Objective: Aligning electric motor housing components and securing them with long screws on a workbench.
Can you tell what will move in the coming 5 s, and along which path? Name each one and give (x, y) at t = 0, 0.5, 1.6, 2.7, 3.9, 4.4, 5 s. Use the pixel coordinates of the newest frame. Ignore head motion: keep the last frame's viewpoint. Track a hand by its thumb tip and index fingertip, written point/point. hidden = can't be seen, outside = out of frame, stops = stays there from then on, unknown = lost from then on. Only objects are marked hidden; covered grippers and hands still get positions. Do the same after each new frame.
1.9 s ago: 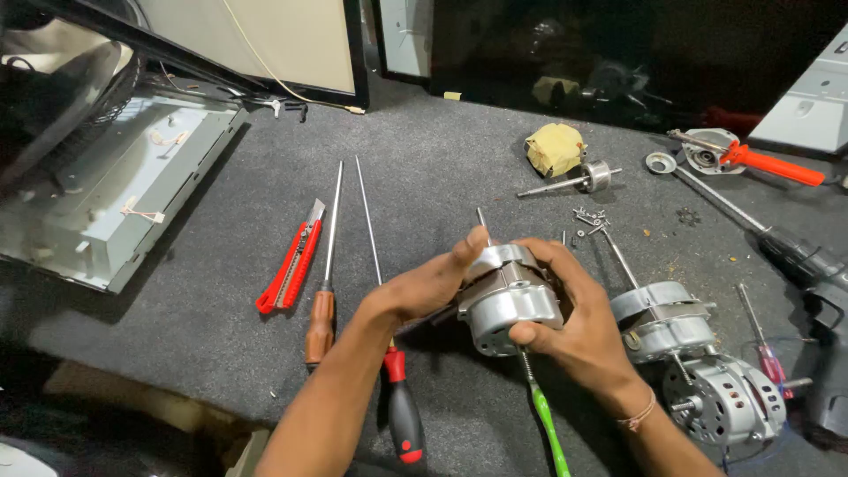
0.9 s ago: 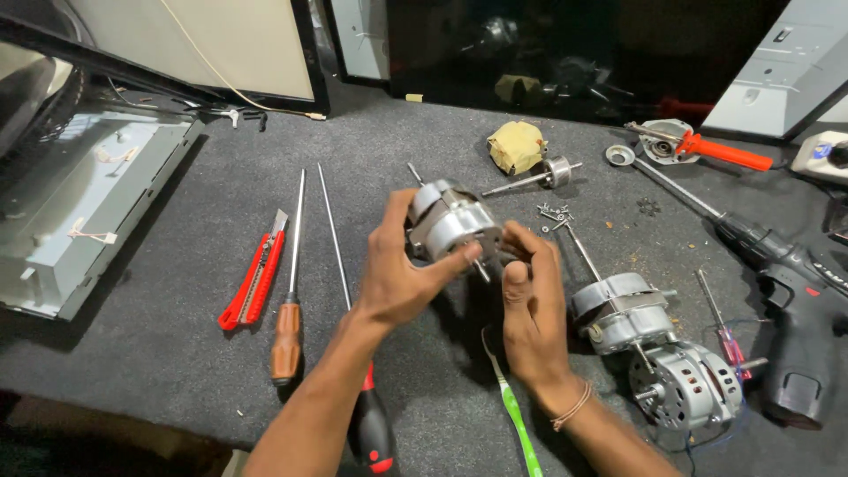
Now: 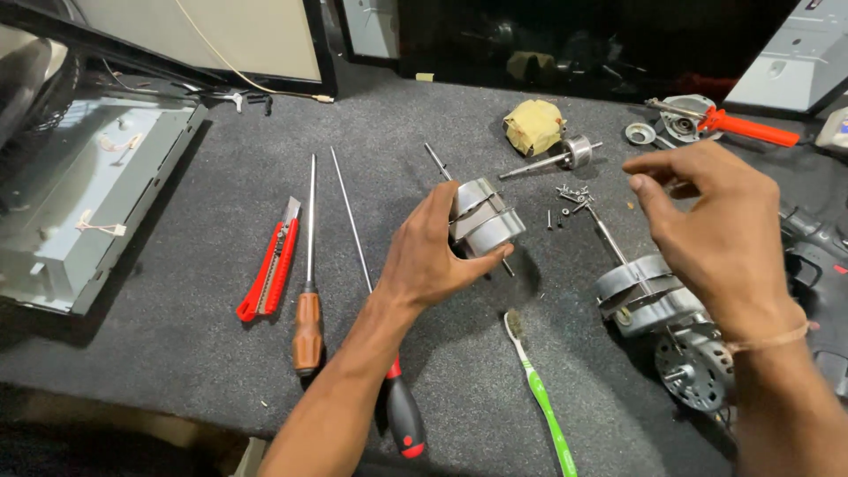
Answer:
silver electric motor with shaft: (478, 220) (480, 218) (502, 249) stops
long silver screw: hidden hidden (520, 218) (535, 233) (539, 246) stops
left hand: (508, 254)/(465, 202) (507, 253)/(465, 203) (510, 288)/(504, 211) (509, 289)/(514, 216) (513, 290)/(514, 218) (511, 286)/(512, 208) (506, 283)/(513, 210)
right hand: (638, 181)/(626, 166) (592, 206)/(575, 200) (567, 215)/(521, 219) (555, 233)/(538, 232) (557, 250)/(536, 241) (536, 277)/(534, 229) (539, 262)/(534, 236)

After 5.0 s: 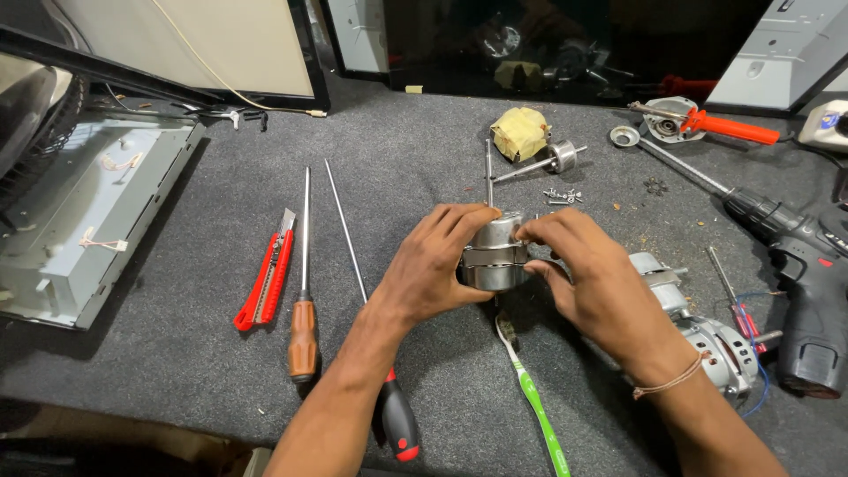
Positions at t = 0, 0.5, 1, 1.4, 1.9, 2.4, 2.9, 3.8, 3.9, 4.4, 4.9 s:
silver electric motor with shaft: (494, 253) (491, 245) (486, 237) (481, 231) (482, 232) (480, 232) (486, 234) stops
long silver screw: (518, 245) (514, 234) (509, 225) (503, 218) (505, 221) (498, 218) (501, 226) stops
left hand: (495, 287)/(497, 215) (499, 281)/(489, 209) (495, 276)/(482, 206) (495, 268)/(479, 190) (494, 271)/(482, 194) (494, 271)/(480, 195) (497, 275)/(486, 198) (506, 282)/(490, 192) stops
right hand: (523, 264)/(518, 240) (526, 251)/(511, 226) (519, 242)/(503, 212) (509, 239)/(496, 207) (510, 232)/(501, 208) (511, 228)/(494, 206) (507, 224)/(497, 216) (507, 230)/(503, 223) (508, 229)/(503, 219) (514, 227)/(509, 216) (515, 225)/(505, 213)

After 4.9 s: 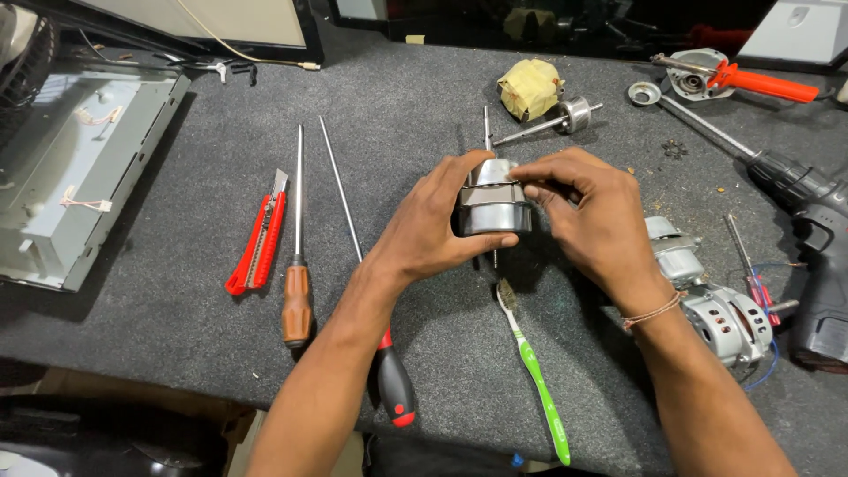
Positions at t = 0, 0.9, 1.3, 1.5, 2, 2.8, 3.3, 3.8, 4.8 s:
left hand: (515, 244)/(493, 153) (517, 242)/(492, 148) (515, 242)/(497, 145) (514, 244)/(501, 145) (513, 242)/(507, 144) (514, 240)/(511, 151) (519, 247)/(511, 153) (509, 246)/(520, 173) (516, 218)/(483, 166)
right hand: (522, 186)/(511, 173) (519, 185)/(516, 169) (522, 184)/(517, 165) (520, 188)/(518, 164) (523, 188)/(518, 164) (530, 183)/(517, 169) (529, 188)/(518, 175) (533, 201)/(517, 183) (578, 180)/(569, 166)

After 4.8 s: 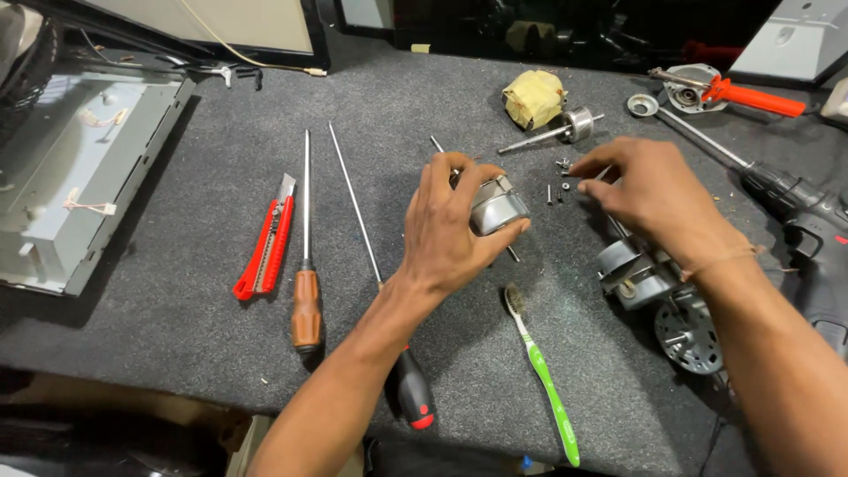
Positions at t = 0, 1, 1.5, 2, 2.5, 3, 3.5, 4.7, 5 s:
small metal nut: (567, 172) (526, 175) (506, 191) (508, 192) (510, 197) (511, 197) (510, 197) hidden hidden
left hand: (524, 225)/(492, 174) (517, 218)/(475, 176) (515, 222)/(473, 177) (515, 219)/(475, 180) (516, 234)/(479, 188) (513, 242)/(480, 190) (514, 243)/(478, 189) (515, 241)/(478, 189) (522, 238)/(477, 189)
right hand: (581, 188)/(572, 175) (526, 177)/(529, 165) (516, 191)/(507, 174) (515, 193)/(506, 176) (511, 199)/(511, 182) (506, 196)/(512, 180) (506, 196)/(511, 183) stops

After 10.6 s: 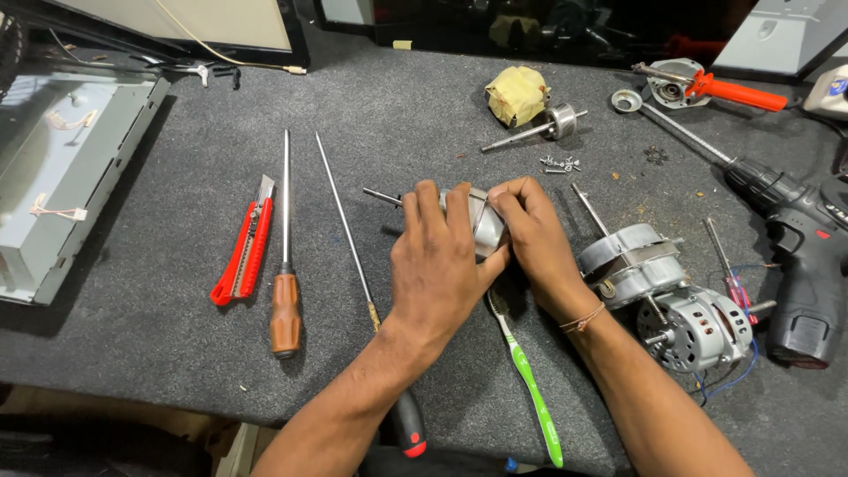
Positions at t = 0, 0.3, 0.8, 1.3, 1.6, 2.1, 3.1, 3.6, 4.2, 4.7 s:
right hand: (497, 192)/(491, 197) (499, 191)/(493, 198) (500, 188)/(492, 198) (495, 187)/(491, 198) (494, 189)/(491, 198) (492, 188)/(490, 191) (497, 188)/(493, 191) (551, 174)/(569, 146) (553, 155)/(552, 149) (549, 144)/(539, 136)

